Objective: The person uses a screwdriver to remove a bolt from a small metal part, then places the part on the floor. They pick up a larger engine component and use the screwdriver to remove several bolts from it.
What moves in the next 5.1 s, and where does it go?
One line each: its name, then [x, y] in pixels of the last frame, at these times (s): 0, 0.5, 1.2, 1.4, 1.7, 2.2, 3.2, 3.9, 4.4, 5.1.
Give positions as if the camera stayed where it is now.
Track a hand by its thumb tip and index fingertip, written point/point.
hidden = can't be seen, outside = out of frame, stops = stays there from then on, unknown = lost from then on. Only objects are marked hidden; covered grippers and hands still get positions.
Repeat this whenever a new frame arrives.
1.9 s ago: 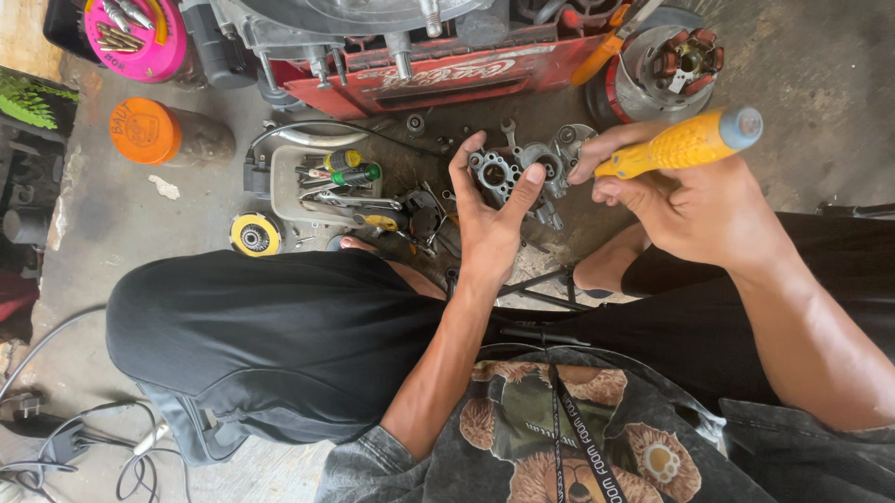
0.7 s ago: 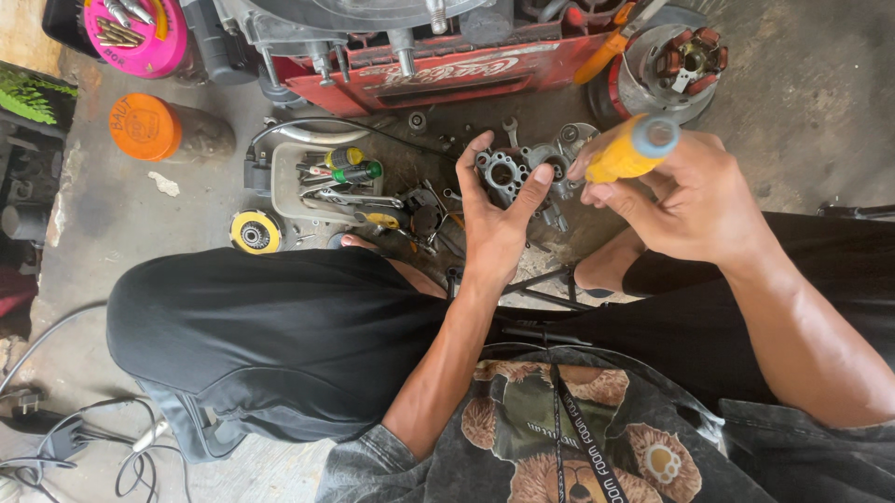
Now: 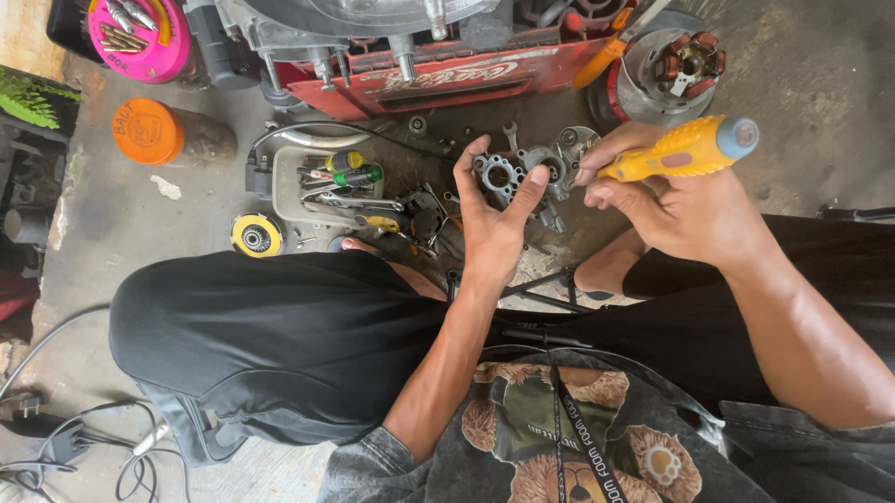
yellow screwdriver with gray end cap: [664, 156] [668, 150] [634, 151] [644, 156] [633, 152] [644, 154] [654, 165] [646, 139] [634, 157] [675, 150]
right hand: [596, 183]/[590, 169] [607, 175]/[596, 169] [595, 182]/[591, 176] [580, 190]/[598, 182] [589, 186]/[590, 172] [588, 185]/[600, 182] [582, 202]/[598, 176] [604, 184]/[597, 166] [582, 193]/[598, 174] [612, 183]/[607, 155]

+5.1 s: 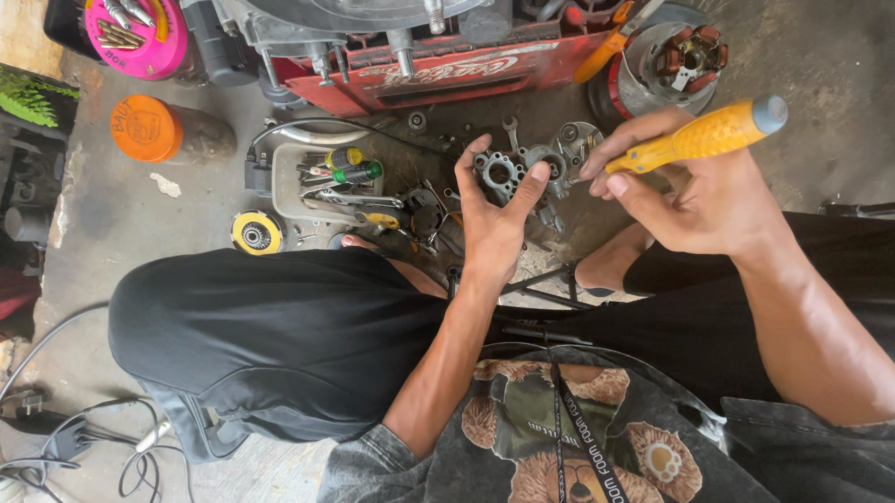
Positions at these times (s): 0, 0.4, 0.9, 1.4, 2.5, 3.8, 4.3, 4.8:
yellow screwdriver with gray end cap: [674, 147] [652, 155] [657, 144] [666, 185] [670, 174] [665, 177] stops
left hand: [541, 169]/[494, 140] [542, 171]/[496, 142] [541, 171]/[488, 139] [553, 180]/[508, 138] [559, 187]/[525, 153] stops
right hand: [611, 180]/[606, 152] [583, 183]/[607, 178] [592, 179]/[646, 116] [625, 188]/[636, 168] [634, 197]/[760, 150] [623, 202]/[737, 153] [654, 182]/[733, 144] [625, 193]/[735, 157]

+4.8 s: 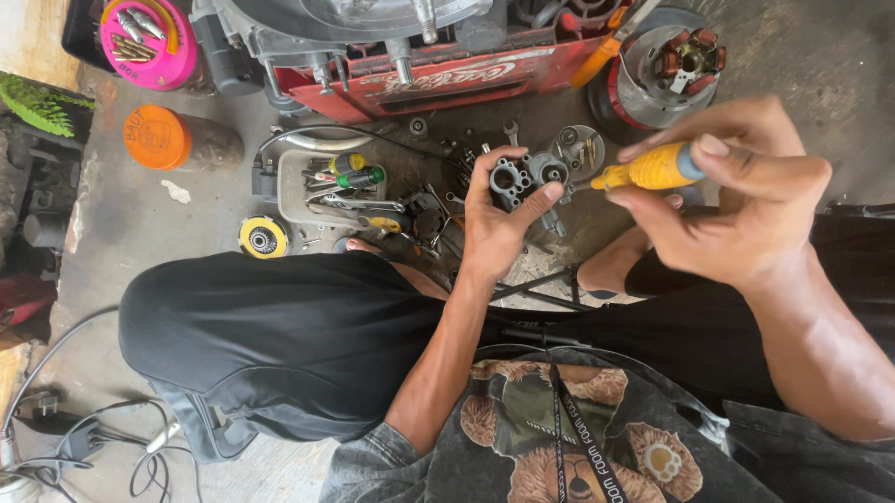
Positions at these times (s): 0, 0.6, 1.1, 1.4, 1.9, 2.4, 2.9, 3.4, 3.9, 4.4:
gray metal carburetor body: [530, 179] [527, 179] [529, 179] [528, 180] [532, 181] [498, 168] [498, 169] [504, 168] [505, 168] [524, 174]
yellow screwdriver with gray end cap: [643, 172] [633, 176] [634, 169] [640, 167] [646, 169] [690, 98] [608, 141] [602, 151] [600, 149] [635, 116]
left hand: [555, 188]/[526, 159] [555, 187]/[523, 158] [556, 188]/[524, 159] [554, 187]/[523, 158] [556, 187]/[524, 160] [521, 165]/[489, 144] [518, 161]/[483, 138] [527, 167]/[489, 139] [531, 167]/[494, 139] [551, 184]/[517, 147]
right hand: [613, 193]/[711, 155] [610, 191]/[691, 151] [617, 191]/[687, 135] [622, 180]/[705, 145] [625, 180]/[718, 151] [697, 92]/[762, 40] [594, 147]/[598, 137] [591, 155]/[592, 142] [592, 155]/[592, 140] [584, 115]/[598, 114]

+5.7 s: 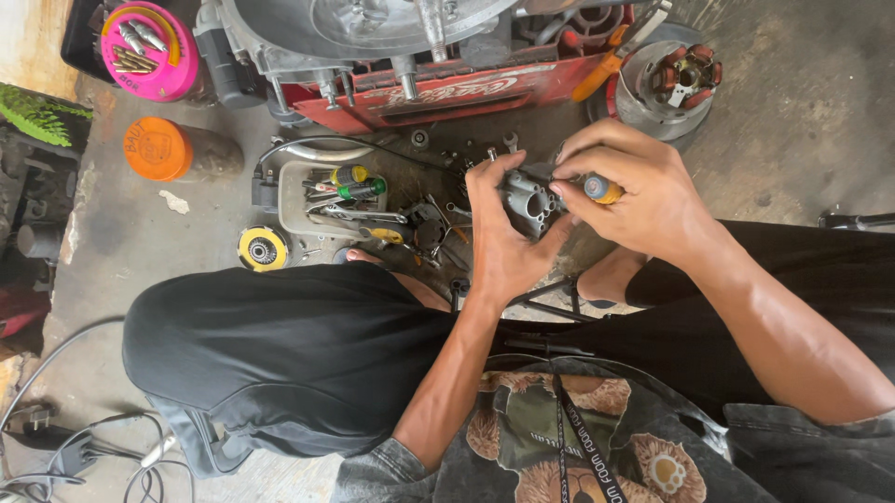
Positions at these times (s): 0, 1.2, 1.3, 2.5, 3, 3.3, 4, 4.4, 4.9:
gray metal carburetor body: [531, 200] [530, 199] [531, 200] [569, 214] [569, 214] [566, 211] [559, 207] stops
yellow screwdriver with gray end cap: [603, 190] [592, 205] [593, 204] [721, 174] [719, 170] [703, 189] [670, 185] [671, 173] [664, 181]
left hand: [580, 215]/[521, 153] [567, 205]/[521, 159] [567, 205]/[521, 158] [599, 236]/[573, 187] [599, 236]/[573, 186] [597, 233]/[572, 184] [589, 227]/[563, 181] stops
right hand: [558, 178]/[561, 178] [560, 172]/[567, 186] [562, 176]/[567, 182] [801, 139]/[794, 133] [799, 132]/[794, 130] [742, 188]/[773, 158] [625, 202]/[737, 161] [647, 177]/[702, 138] [633, 181]/[754, 155]

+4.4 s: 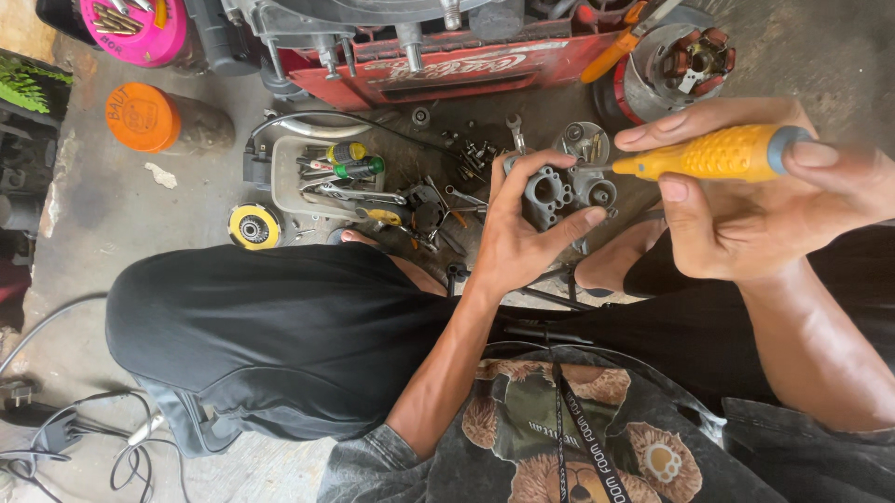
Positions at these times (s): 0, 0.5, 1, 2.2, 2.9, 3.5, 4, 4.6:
yellow screwdriver with gray end cap: [695, 158] [690, 165] [671, 164] [674, 157] [672, 160] [677, 159] [678, 169] [674, 161]
right hand: [667, 162]/[732, 120] [653, 165]/[798, 137] [637, 174]/[751, 135] [663, 170]/[747, 118] [653, 171]/[750, 119] [678, 164]/[800, 131] [665, 180]/[689, 150] [632, 176]/[776, 132]

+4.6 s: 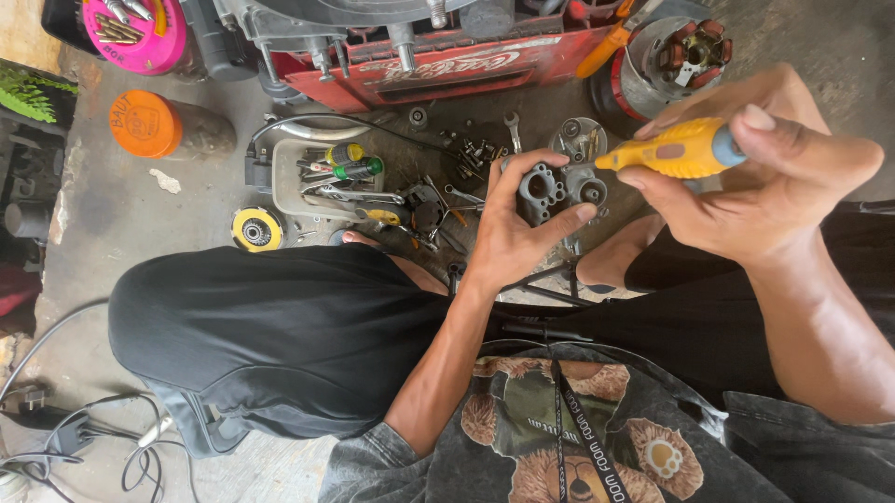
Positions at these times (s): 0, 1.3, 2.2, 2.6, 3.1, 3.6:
gray metal carburetor body: [561, 189] [516, 168] [431, 164] [469, 176] [445, 199] [427, 190]
yellow screwdriver with gray end cap: [660, 152] [689, 95] [526, 176] hidden hidden hidden
left hand: [589, 212]/[567, 165] [546, 184]/[511, 140] [449, 164]/[408, 130] [494, 185]/[455, 143] [476, 218]/[429, 156] [461, 206]/[409, 145]
right hand: [621, 169]/[758, 120] [688, 81]/[779, 27] [525, 212]/[527, 199] [510, 217]/[514, 186] [371, 184]/[377, 146] [382, 177]/[384, 154]

